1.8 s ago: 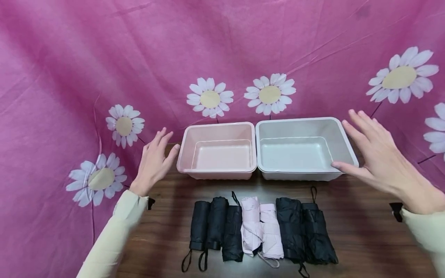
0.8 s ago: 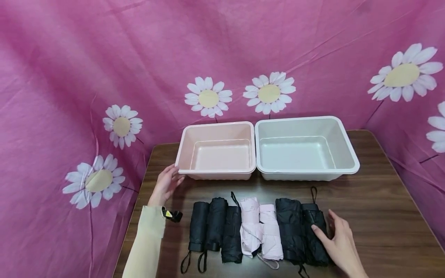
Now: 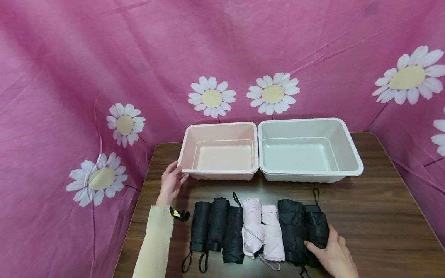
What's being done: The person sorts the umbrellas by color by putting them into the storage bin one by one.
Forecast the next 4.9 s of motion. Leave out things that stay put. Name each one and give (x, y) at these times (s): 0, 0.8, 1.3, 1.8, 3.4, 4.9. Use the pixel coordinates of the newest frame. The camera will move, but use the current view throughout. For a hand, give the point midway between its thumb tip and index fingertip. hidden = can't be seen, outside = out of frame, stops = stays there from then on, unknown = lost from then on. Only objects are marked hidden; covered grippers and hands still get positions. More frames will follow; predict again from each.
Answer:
black folded umbrella: (316, 233) (318, 234) (319, 233) (325, 228) hidden (285, 152)
right hand: (325, 236) (325, 236) (328, 235) (339, 228) unknown

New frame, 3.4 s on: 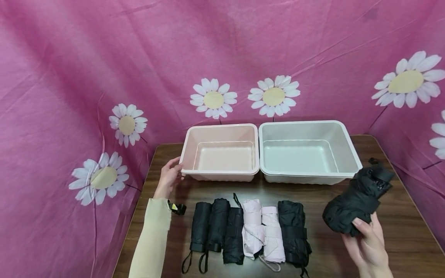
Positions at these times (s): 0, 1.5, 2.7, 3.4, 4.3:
black folded umbrella: hidden (287, 152) (256, 148) (251, 146) (248, 146)

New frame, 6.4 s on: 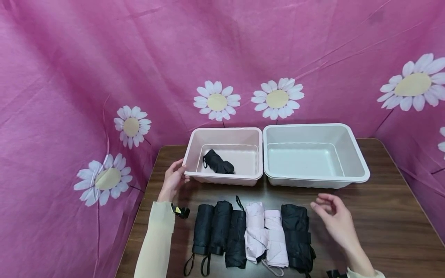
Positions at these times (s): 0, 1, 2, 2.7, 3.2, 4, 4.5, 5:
black folded umbrella: (298, 236) (296, 233) (297, 232) (299, 229) (299, 224) (304, 208) (307, 192) (308, 178)
right hand: (322, 201) (302, 231) (305, 231) (309, 226) (312, 220) (318, 205) (323, 195) (319, 183)

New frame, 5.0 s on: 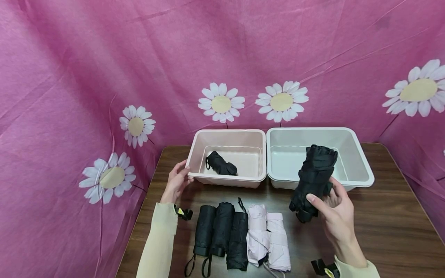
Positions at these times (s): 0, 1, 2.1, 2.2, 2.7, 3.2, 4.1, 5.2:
black folded umbrella: (314, 182) (297, 156) (274, 149) (272, 149) (264, 149) (262, 148) (258, 150) (250, 159)
right hand: (322, 187) (304, 161) (281, 152) (279, 152) (272, 151) (269, 149) (265, 151) (282, 153)

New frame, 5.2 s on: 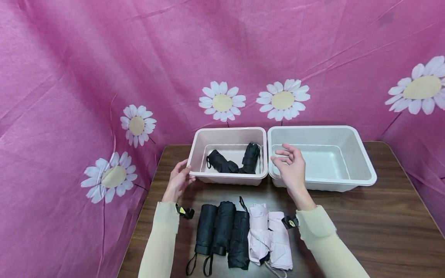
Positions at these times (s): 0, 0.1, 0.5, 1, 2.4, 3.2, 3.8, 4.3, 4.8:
pale pink folded umbrella: (280, 240) (280, 240) (280, 240) (280, 240) (281, 239) (292, 234) (290, 235) stops
right hand: (283, 152) (284, 153) (294, 166) (294, 211) (287, 234) (299, 234) (295, 233) stops

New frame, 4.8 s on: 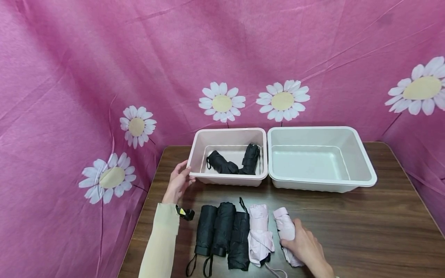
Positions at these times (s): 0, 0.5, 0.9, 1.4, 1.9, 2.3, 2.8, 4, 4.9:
pale pink folded umbrella: (288, 236) (289, 237) (290, 237) (290, 230) (289, 226) (293, 217) (298, 202) (304, 173) (302, 162)
right hand: (294, 235) (293, 236) (295, 235) (294, 229) (295, 224) (300, 215) (305, 201) (309, 176) (308, 165)

